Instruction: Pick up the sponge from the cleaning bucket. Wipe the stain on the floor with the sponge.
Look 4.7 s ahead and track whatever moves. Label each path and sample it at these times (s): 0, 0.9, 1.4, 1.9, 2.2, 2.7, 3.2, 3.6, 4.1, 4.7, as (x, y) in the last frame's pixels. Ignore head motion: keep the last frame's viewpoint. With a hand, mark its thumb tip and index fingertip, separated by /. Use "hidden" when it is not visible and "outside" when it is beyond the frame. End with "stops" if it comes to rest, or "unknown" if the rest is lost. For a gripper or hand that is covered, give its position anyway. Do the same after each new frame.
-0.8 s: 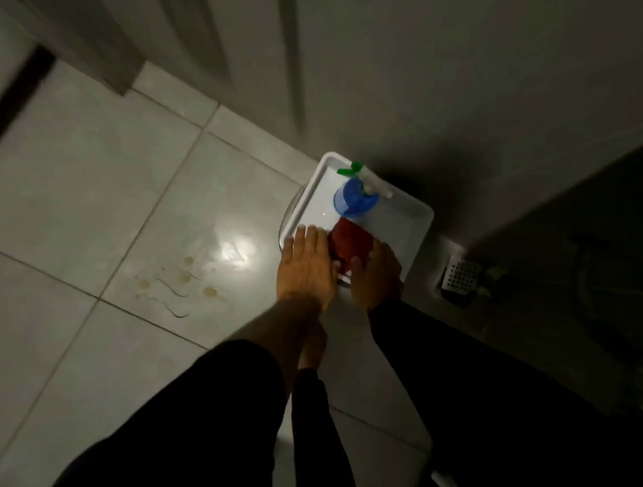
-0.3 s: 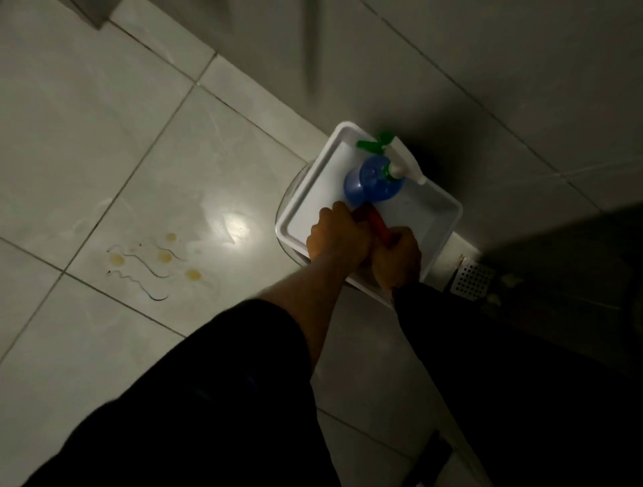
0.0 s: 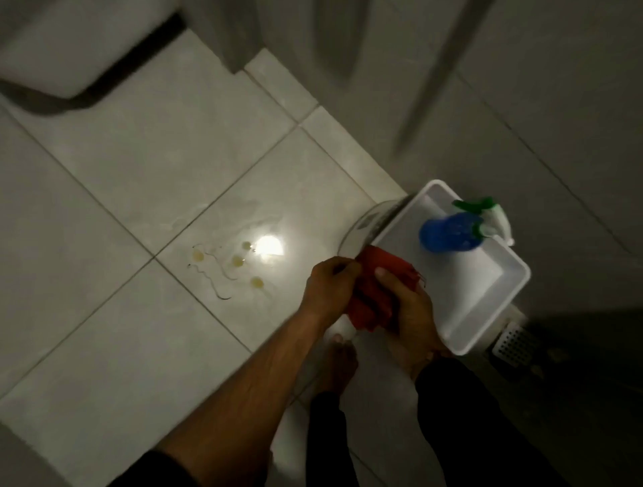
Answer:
red sponge: (381, 287) (180, 239) (201, 298) (251, 309) (254, 284) (246, 239) (178, 225) (252, 261) (225, 318) (232, 254)
left hand: (355, 265)/(363, 268) (184, 319)/(157, 311) stops
right hand: (374, 273)/(379, 265) (179, 262)/(167, 237) (194, 308)/(185, 291) (245, 305)/(239, 286) (247, 295)/(241, 272) (235, 248)/(236, 221) (175, 242)/(172, 212) (246, 275)/(247, 251) (222, 319)/(213, 308) (224, 264)/(219, 239)

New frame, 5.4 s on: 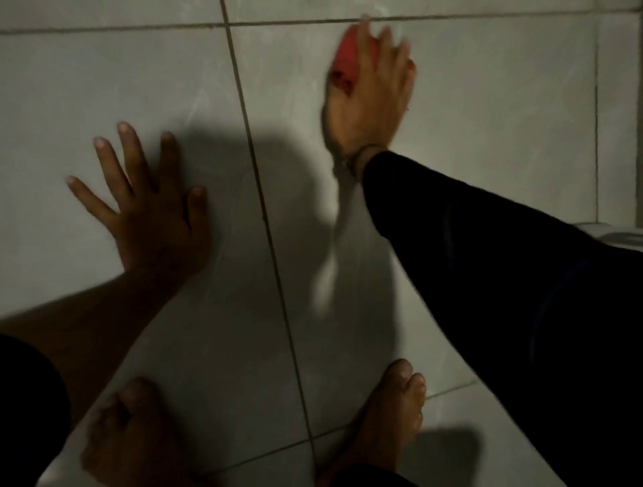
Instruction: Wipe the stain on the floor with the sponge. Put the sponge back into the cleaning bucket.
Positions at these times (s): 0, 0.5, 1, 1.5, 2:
red sponge: (366, 64) (408, 149) outside outside outside
left hand: (193, 186)/(156, 134) (246, 272)/(218, 226) outside outside outside
right hand: (335, 84)/(371, 27) (373, 164)/(386, 118) outside outside outside

